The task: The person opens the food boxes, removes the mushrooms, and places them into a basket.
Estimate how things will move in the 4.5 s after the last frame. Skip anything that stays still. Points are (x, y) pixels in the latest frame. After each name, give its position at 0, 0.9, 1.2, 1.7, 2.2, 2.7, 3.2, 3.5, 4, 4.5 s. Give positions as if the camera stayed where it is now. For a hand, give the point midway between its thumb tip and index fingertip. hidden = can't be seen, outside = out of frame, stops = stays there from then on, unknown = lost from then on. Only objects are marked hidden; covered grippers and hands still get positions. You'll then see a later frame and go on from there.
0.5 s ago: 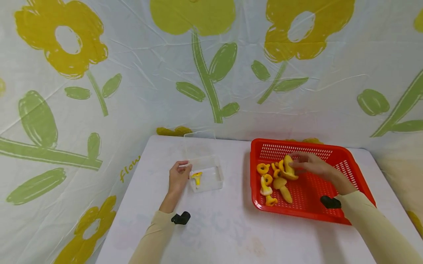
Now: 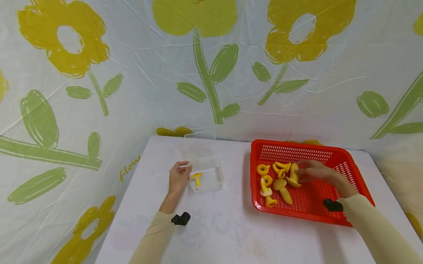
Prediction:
right hand: (301, 170) (300, 165) (292, 160) (274, 155) (252, 153) (231, 159) (214, 166) (207, 171) (204, 178) (207, 175)

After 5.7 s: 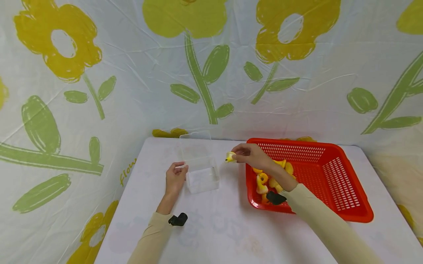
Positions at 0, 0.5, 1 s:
small yellow mushroom: (230, 157) (254, 153) (268, 160)
right hand: (239, 156) (264, 152) (277, 159)

